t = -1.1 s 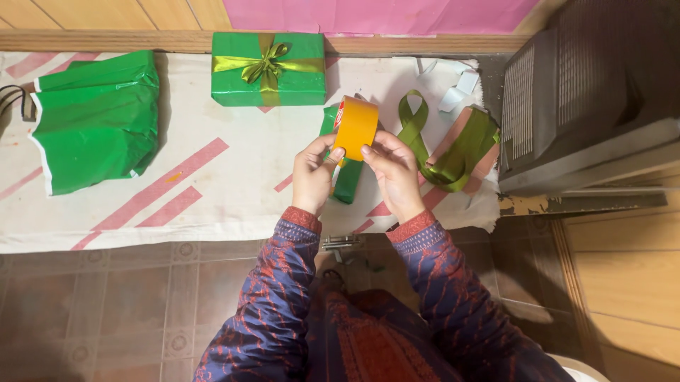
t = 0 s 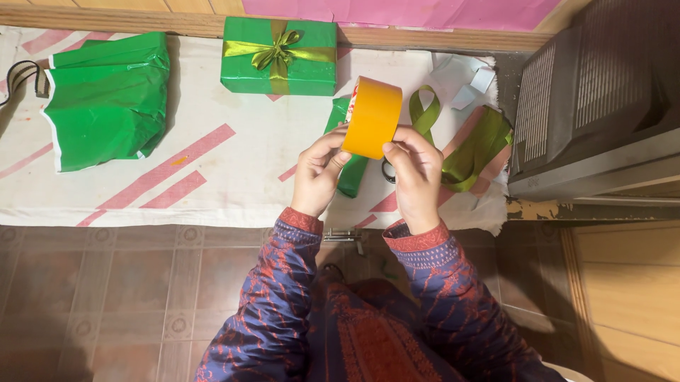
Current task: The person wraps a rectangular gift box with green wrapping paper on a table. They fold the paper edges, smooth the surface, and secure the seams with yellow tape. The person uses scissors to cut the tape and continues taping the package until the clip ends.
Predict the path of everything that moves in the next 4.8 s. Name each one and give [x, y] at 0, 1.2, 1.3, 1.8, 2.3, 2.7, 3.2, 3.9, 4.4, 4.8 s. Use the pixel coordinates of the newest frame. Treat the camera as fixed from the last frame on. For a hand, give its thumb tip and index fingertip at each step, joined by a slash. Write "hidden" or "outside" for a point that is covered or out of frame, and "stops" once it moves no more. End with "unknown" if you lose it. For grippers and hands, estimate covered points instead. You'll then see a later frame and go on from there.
yellow tape roll: [373, 118] [372, 117] [372, 117] [370, 117] [350, 119] [366, 129] [364, 122] [362, 125] [368, 127] [376, 131]
left hand: [350, 152]/[356, 140] [351, 152]/[355, 135] [351, 151]/[354, 133] [356, 155]/[358, 134] [362, 160]/[361, 139] [365, 169]/[369, 152] [361, 164]/[363, 151] [356, 172]/[361, 148] [357, 172]/[360, 156] [361, 178]/[365, 169]
right hand: [388, 145]/[383, 137] [388, 149]/[382, 128] [387, 149]/[390, 126] [384, 142]/[401, 116] [386, 152]/[385, 137] [381, 156]/[379, 143] [374, 164]/[378, 144] [368, 167]/[373, 147] [372, 173]/[377, 152] [382, 168]/[384, 150]

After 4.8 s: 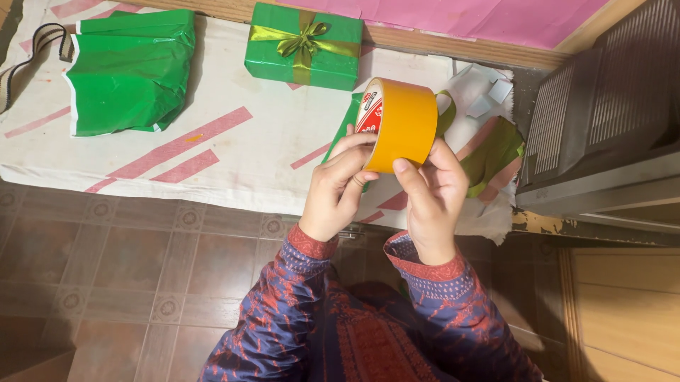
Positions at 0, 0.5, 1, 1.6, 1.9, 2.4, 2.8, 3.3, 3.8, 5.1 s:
left hand: [377, 170]/[382, 162] [370, 172]/[382, 172] [389, 187]/[389, 157] [366, 176]/[372, 164] [361, 178]/[368, 167] [363, 177]/[372, 166] [361, 181]/[372, 167] [362, 179]/[374, 167] [362, 177]/[375, 163] [367, 181]/[384, 167]
right hand: [400, 162]/[404, 145] [429, 155]/[418, 145] [411, 183]/[404, 171] [436, 155]/[433, 147] [436, 165]/[434, 156] [436, 166]/[442, 159] [435, 166]/[437, 162] [439, 164]/[440, 157] [440, 162]/[441, 159] [435, 158]/[439, 151]

